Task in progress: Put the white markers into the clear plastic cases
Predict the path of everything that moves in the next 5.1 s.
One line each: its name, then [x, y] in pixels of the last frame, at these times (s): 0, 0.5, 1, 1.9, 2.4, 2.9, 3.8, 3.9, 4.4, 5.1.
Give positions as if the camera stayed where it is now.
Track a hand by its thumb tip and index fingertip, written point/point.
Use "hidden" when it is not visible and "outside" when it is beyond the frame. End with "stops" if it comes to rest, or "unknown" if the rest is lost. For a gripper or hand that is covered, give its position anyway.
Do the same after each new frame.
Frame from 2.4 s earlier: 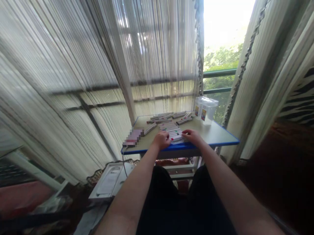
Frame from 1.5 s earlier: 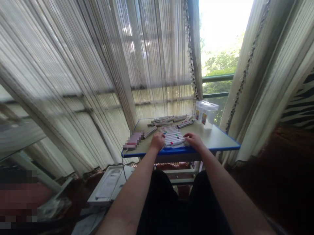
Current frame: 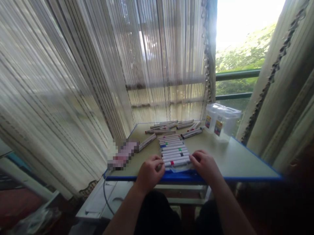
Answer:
white marker with red band: [177, 162] [177, 162] [177, 166] [176, 164] [167, 162] [153, 164] [180, 163] stops
left hand: [164, 165]/[166, 166] [164, 167]/[165, 166] [165, 166]/[164, 169] [176, 172]/[165, 168] [172, 168]/[167, 166] [162, 165]/[165, 161] [167, 167]/[167, 163] [169, 168]/[169, 164] [167, 165]/[169, 164] [167, 165]/[168, 166]
right hand: [190, 155]/[191, 162] [192, 155]/[192, 163] [191, 156]/[191, 162] [189, 157]/[193, 164] [168, 162]/[167, 158] [167, 169]/[164, 160] [194, 164]/[192, 161] [196, 163]/[193, 160] [196, 163]/[191, 159] [194, 166]/[191, 161]

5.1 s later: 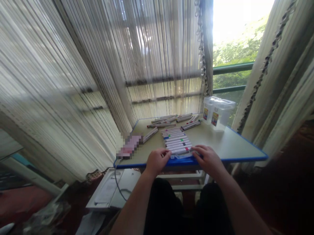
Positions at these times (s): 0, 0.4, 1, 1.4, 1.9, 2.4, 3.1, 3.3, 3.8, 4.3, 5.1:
flat clear plastic marker case with handle: [177, 143] [177, 145] [177, 144] [177, 143] [180, 145] [180, 144] [184, 144] [185, 145] [183, 145] [188, 147] [189, 151]
left hand: [170, 152]/[170, 154] [165, 134]/[162, 132] [165, 133]/[161, 129] [166, 135]/[162, 126] [167, 137]/[166, 132] [169, 136]/[167, 132] [170, 151]/[176, 143] [169, 153]/[177, 145] [175, 148]/[177, 148] [188, 143]/[187, 136] [187, 147]/[186, 140]
right hand: [194, 152]/[191, 149] [180, 131]/[180, 132] [182, 131]/[181, 129] [182, 133]/[181, 128] [182, 132]/[181, 129] [182, 132]/[181, 129] [191, 142]/[185, 133] [195, 142]/[189, 135] [190, 143]/[185, 137] [190, 142]/[185, 136] [188, 165]/[183, 144]

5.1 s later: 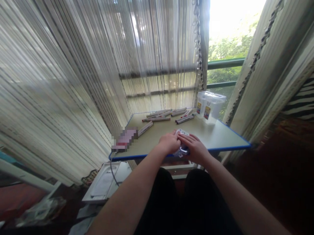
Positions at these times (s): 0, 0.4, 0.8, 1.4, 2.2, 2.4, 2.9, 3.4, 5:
flat clear plastic marker case with handle: [182, 142] [183, 146] [184, 144] [184, 145] [183, 143] [183, 146] [183, 147] [183, 146] [135, 111]
left hand: [180, 139]/[179, 133] [182, 141]/[180, 134] [182, 141]/[180, 135] [183, 142]/[181, 134] [181, 142]/[182, 134] [180, 141]/[181, 134] [179, 145]/[181, 137] [180, 145]/[181, 137] [135, 107]/[133, 109]
right hand: [181, 155]/[176, 136] [180, 157]/[177, 139] [180, 158]/[177, 138] [180, 162]/[180, 142] [176, 154]/[177, 142] [184, 153]/[182, 141] [194, 150]/[192, 145] [192, 146]/[192, 143] [164, 120]/[168, 128]

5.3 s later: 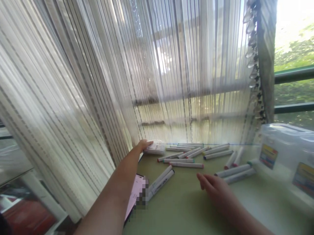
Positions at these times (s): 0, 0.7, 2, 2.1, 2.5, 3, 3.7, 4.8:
flat clear plastic marker case with handle: [155, 146] [160, 150] [156, 148] stops
tall clear plastic case with label: [303, 170] [303, 170] [303, 170] [303, 170] outside [240, 181] [241, 181] [241, 187]
right hand: [196, 173]/[203, 189] [197, 173]/[203, 188] [284, 156]/outside [307, 157]/outside [305, 167]/outside [238, 186]/[243, 167] [241, 187]/[243, 162] [251, 188]/[241, 175]

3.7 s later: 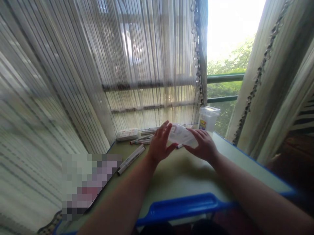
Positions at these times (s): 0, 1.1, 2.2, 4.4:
tall clear plastic case with label: [182, 136] [185, 141] [162, 132] [157, 134]
left hand: [177, 146]/[172, 125] [176, 140]/[165, 126] [168, 138]/[148, 124] [162, 140]/[160, 131]
right hand: [185, 145]/[186, 129] [189, 143]/[186, 139] [178, 146]/[176, 144] unknown

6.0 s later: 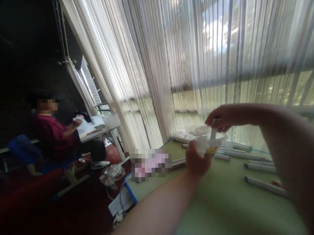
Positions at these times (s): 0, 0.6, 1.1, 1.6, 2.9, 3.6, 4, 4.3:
tall clear plastic case with label: [207, 145] [200, 143] [199, 141] hidden [212, 144] [204, 142] [213, 142] [210, 143]
white marker with purple cap: hidden [201, 138] [198, 138] hidden [216, 144] [210, 147] [222, 145] [220, 145]
white marker: hidden hidden hidden [204, 130] [217, 135] hidden hidden hidden

